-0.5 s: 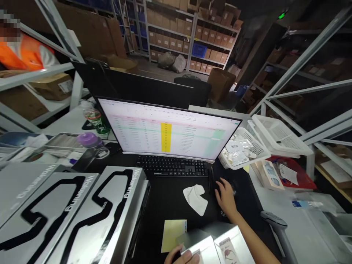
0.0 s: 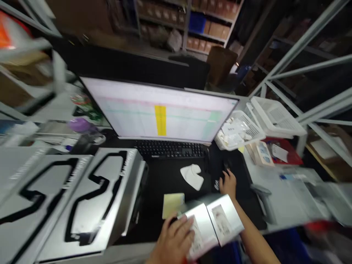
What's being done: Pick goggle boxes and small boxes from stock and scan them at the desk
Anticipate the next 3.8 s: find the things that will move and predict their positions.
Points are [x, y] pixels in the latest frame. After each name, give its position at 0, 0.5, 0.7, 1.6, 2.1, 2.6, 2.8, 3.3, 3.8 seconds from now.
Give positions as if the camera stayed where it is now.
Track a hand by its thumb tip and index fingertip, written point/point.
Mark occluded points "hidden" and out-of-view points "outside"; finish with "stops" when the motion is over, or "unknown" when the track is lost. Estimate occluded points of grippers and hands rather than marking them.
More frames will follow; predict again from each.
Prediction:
pair of silver boxes with barcode labels: [210, 224] [210, 216] [211, 217] [208, 210] [207, 208] [206, 206] [206, 208] [205, 212] [207, 214]
left hand: [195, 245]/[193, 232] [203, 241]/[203, 219] [202, 237]/[202, 217] [217, 212]/[219, 210] unknown

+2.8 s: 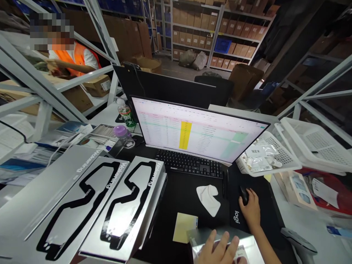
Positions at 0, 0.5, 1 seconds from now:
pair of silver boxes with barcode labels: [227, 246] [225, 251] [227, 254]
left hand: [245, 259]/[244, 254] [239, 261]/[242, 255] outside/[242, 254]

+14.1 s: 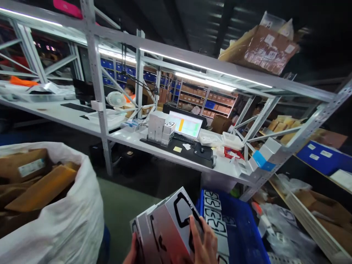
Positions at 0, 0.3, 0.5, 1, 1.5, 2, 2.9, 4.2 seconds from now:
silver goggle box: [140, 238] [168, 180] [172, 161] [176, 144] [177, 148] [175, 154] [175, 153] hidden
silver goggle box: [154, 235] [172, 188] [175, 170] [182, 157] [182, 165] [183, 171] [183, 161] [187, 160]
pair of silver goggle boxes: [179, 227] [194, 173] [195, 158] [196, 144] [197, 146] [196, 149] [195, 144] [195, 144]
right hand: [186, 244]/[194, 217] [199, 182]/[204, 164] [200, 163]/[206, 152] [203, 150]/[207, 150] [201, 151]/[202, 157] [200, 154]/[202, 160] [179, 144]/[183, 143] [186, 149]/[187, 141]

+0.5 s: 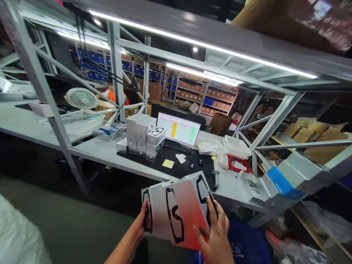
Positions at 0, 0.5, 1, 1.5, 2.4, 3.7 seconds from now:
silver goggle box: [149, 210] [164, 164] [167, 165] [165, 173] [164, 171] hidden
silver goggle box: [160, 211] [173, 178] [175, 187] [175, 195] [176, 180] [181, 180]
pair of silver goggle boxes: [188, 210] [192, 165] [194, 162] [193, 166] [192, 159] [192, 159]
left hand: [148, 198]/[158, 206] [167, 160]/[164, 167] [169, 167]/[162, 170] [166, 174]/[158, 176] [163, 166]/[159, 171] unknown
right hand: [199, 222]/[209, 200] [202, 174]/[208, 171] [200, 170]/[201, 176] [199, 173]/[201, 180] [170, 159]/[176, 157] [180, 167]/[181, 155]

